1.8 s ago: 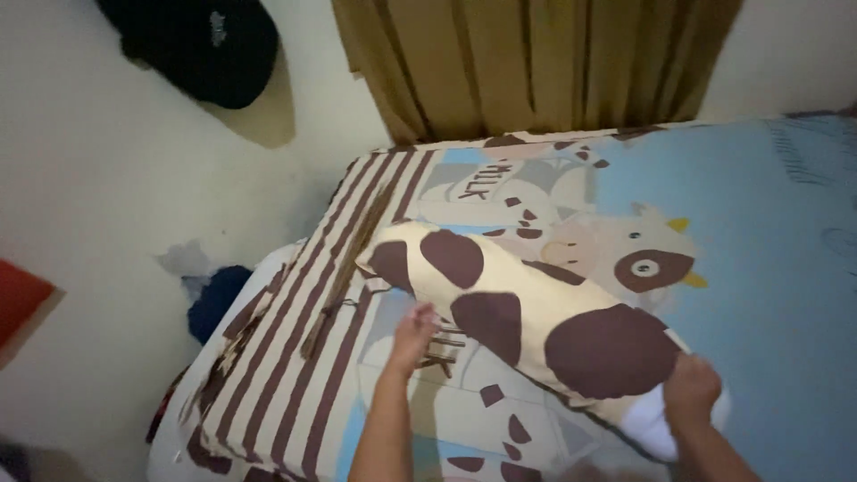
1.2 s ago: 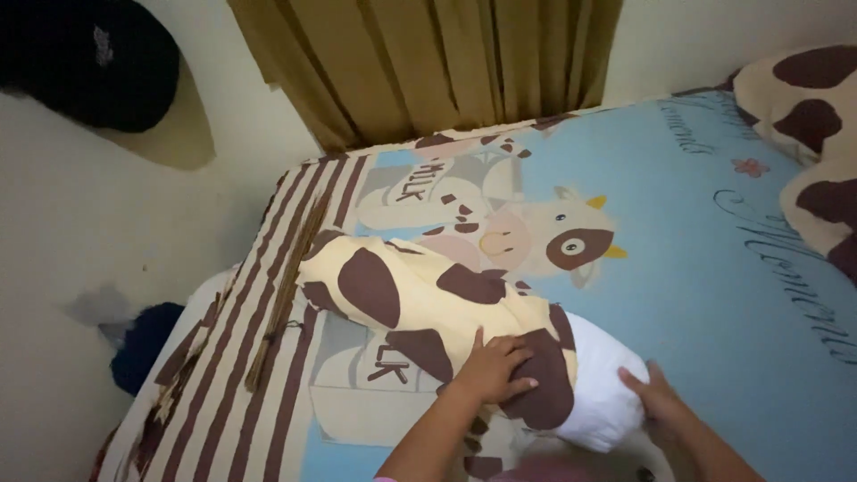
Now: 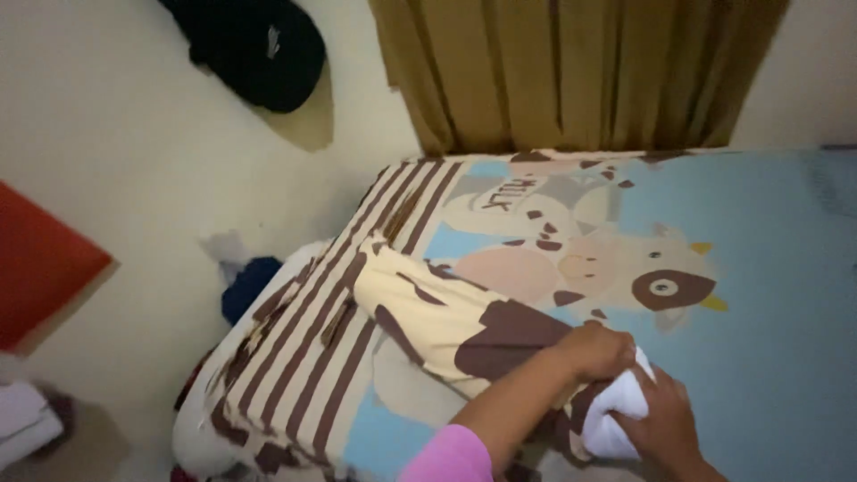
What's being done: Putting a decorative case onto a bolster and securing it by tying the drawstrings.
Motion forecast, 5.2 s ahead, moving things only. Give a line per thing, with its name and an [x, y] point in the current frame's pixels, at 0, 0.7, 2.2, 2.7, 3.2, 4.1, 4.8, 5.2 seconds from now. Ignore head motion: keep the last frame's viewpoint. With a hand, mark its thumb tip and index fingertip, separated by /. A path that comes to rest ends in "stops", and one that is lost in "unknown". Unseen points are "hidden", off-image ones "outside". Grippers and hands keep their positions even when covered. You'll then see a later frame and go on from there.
cow-print bolster case with drawstring: [475, 337] [473, 352] [498, 307] [497, 308] [512, 306] [505, 289] [518, 294] [518, 291]
white bolster: [616, 408] [639, 426] [639, 398] [627, 405] [665, 395] [609, 372] [631, 400] [616, 399]
left hand: [629, 355]/[620, 362] [598, 375]/[610, 378] [607, 382]/[592, 351] [631, 371]/[622, 373] [608, 380]/[596, 387] [572, 377]/[556, 348] [593, 387]/[592, 385] [615, 379]/[608, 383]
right hand: [611, 413]/[627, 357] [671, 406]/[703, 410] [659, 392]/[692, 394] [625, 417]/[656, 386] [676, 388]/[710, 383] [626, 361]/[634, 381] [649, 390]/[656, 395] [587, 406]/[593, 401]

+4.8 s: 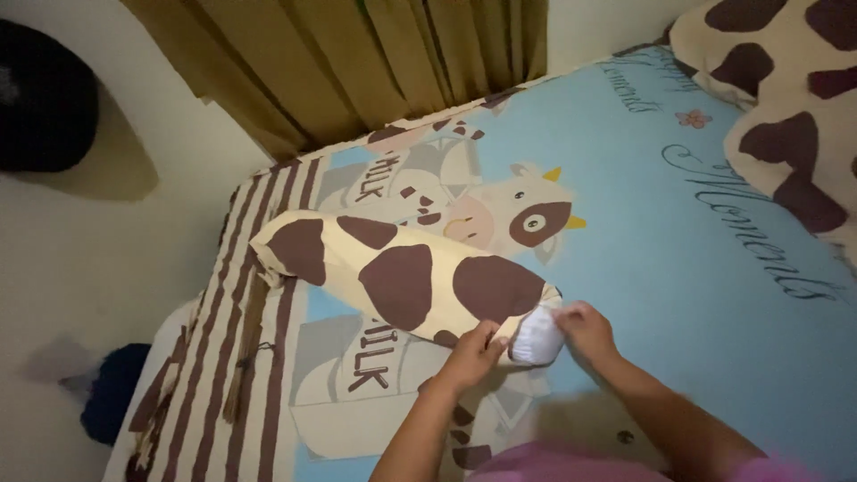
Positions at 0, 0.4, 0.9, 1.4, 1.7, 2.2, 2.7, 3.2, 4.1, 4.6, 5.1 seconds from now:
cow-print bolster case with drawstring: [408, 278] [404, 278] [395, 279] [402, 293] [392, 304] [391, 320] [392, 344] [395, 349] [421, 339] [440, 361] [460, 383]
white bolster: [538, 335] [525, 343] [506, 328] [528, 348] [512, 377] hidden hidden hidden hidden hidden hidden
left hand: [503, 340]/[502, 338] [517, 328]/[514, 332] [471, 329]/[474, 334] [519, 376]/[506, 355] [491, 350]/[516, 334] [554, 359]/[557, 356] [515, 357]/[510, 345] [425, 361]/[411, 334] [299, 376]/[297, 362] [225, 341]/[228, 335] [267, 325]/[258, 326]
right hand: [550, 317]/[557, 318] [504, 361]/[509, 352] [497, 345]/[504, 324] [509, 362]/[508, 334] [511, 389]/[514, 343] [493, 374]/[484, 369] [540, 348]/[544, 342] [563, 323]/[555, 306] [565, 348]/[571, 349] unknown

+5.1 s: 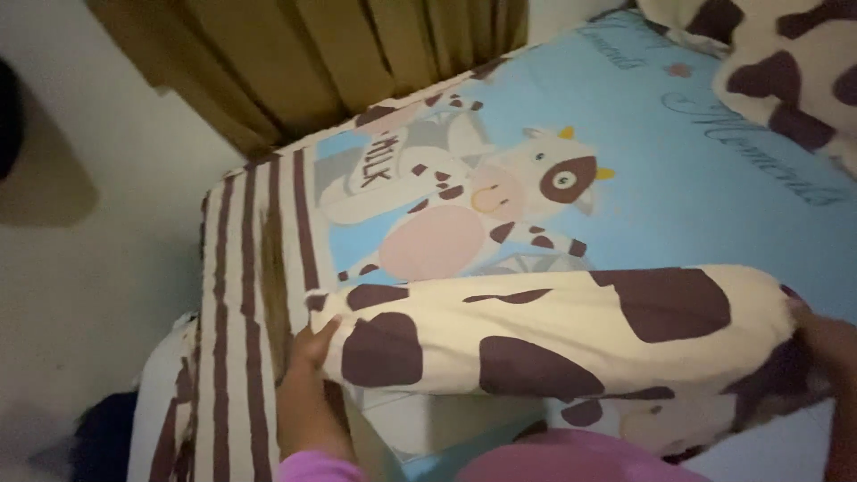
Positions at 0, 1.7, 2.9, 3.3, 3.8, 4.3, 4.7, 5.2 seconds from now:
cow-print bolster case with drawstring: [562, 332] [521, 358] [532, 246] [515, 248] [515, 253] [516, 252] [525, 249] [519, 243]
left hand: [339, 314]/[315, 321] [366, 382]/[387, 364] [592, 373]/[578, 339] [588, 392]/[556, 371] [579, 387]/[564, 389] [509, 415]/[501, 422] [553, 412]/[496, 361] [568, 393]/[511, 324]

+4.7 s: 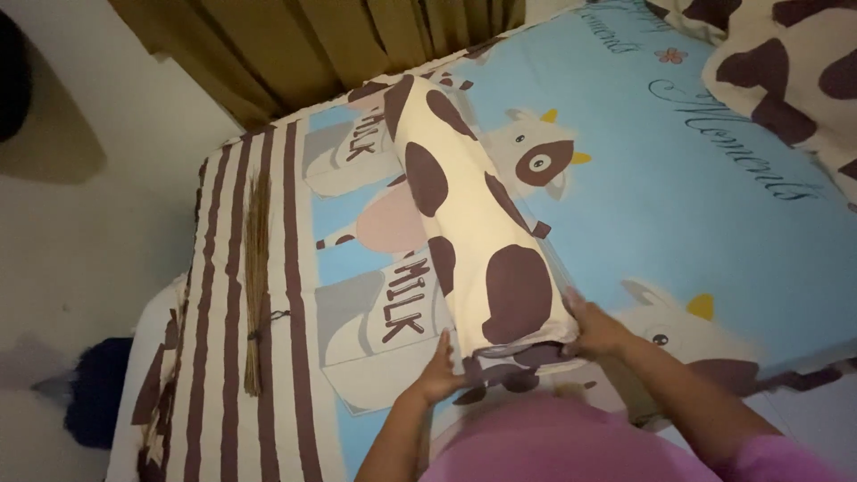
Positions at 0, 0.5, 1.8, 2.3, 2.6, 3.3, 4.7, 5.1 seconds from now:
cow-print bolster case with drawstring: [475, 225] [458, 215] [467, 217] [470, 211] [463, 197] [463, 205] [450, 199] [451, 182]
white bolster: hidden [517, 325] [523, 326] [522, 317] [494, 289] [505, 345] [498, 348] [483, 318]
left hand: [482, 379]/[441, 330] [488, 359]/[445, 292] [509, 366]/[499, 344] [500, 333]/[491, 316] [444, 282]/[452, 263] [487, 286]/[488, 267] [488, 270]/[488, 277] [469, 212]/[479, 220]
right hand: [561, 352]/[565, 288] [544, 269]/[540, 270] [515, 298]/[534, 248] [528, 283]/[555, 258] [528, 264]/[502, 276] [507, 312]/[510, 275] [475, 246]/[484, 254] [483, 278]/[483, 267]

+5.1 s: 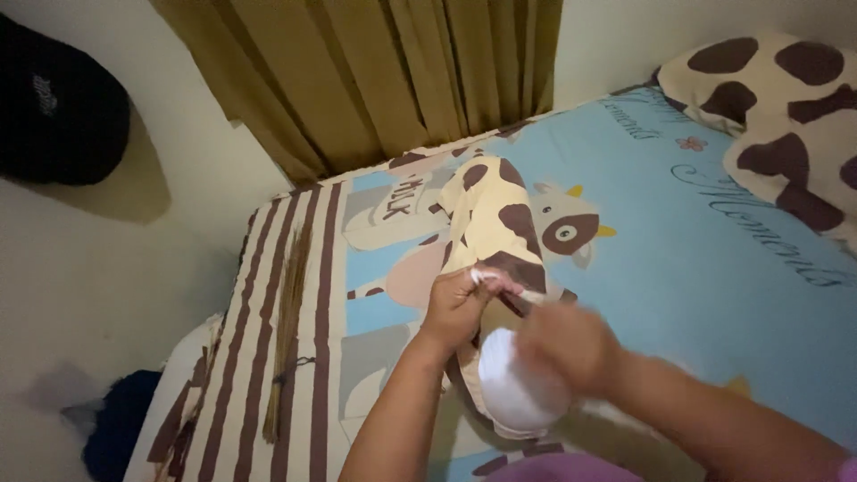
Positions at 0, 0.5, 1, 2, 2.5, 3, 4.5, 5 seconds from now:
cow-print bolster case with drawstring: [491, 254] [499, 261] [490, 265] [482, 273] [485, 277] [480, 269] [482, 265] [480, 292]
white bolster: [516, 386] [502, 392] [489, 397] [497, 388] hidden hidden hidden hidden
left hand: [507, 283]/[516, 290] [562, 340]/[564, 367] [481, 286]/[488, 309] [500, 322]/[507, 334] [506, 374]/[509, 387] [478, 355]/[494, 356] [487, 361]/[493, 366] [481, 426]/[486, 430]
right hand: [517, 346]/[517, 336] [478, 390]/[460, 380] [507, 325]/[500, 320] [497, 195]/[501, 214] [550, 145]/[548, 160] [557, 134]/[552, 145] [487, 349]/[504, 360] [515, 386]/[505, 387]

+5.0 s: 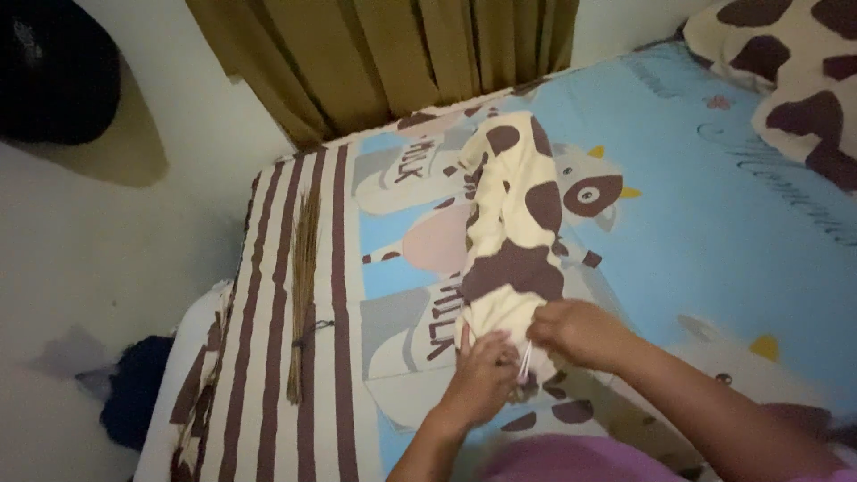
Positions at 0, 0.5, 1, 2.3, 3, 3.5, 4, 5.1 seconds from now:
cow-print bolster case with drawstring: [513, 248] [503, 262] [519, 283] [531, 266] [531, 268] [529, 267] [531, 271] [532, 273]
left hand: [514, 380]/[519, 385] [518, 397]/[524, 407] [548, 357]/[533, 367] [572, 336]/[564, 335] [515, 309]/[522, 311] [444, 306]/[446, 300] [512, 349]/[509, 343] [425, 310]/[441, 325]
right hand: [550, 342]/[540, 343] [559, 312]/[547, 298] [543, 302]/[528, 288] [567, 281]/[558, 285] [603, 288]/[599, 296] [645, 272]/[637, 275] [619, 381]/[609, 350] [634, 271]/[631, 274]

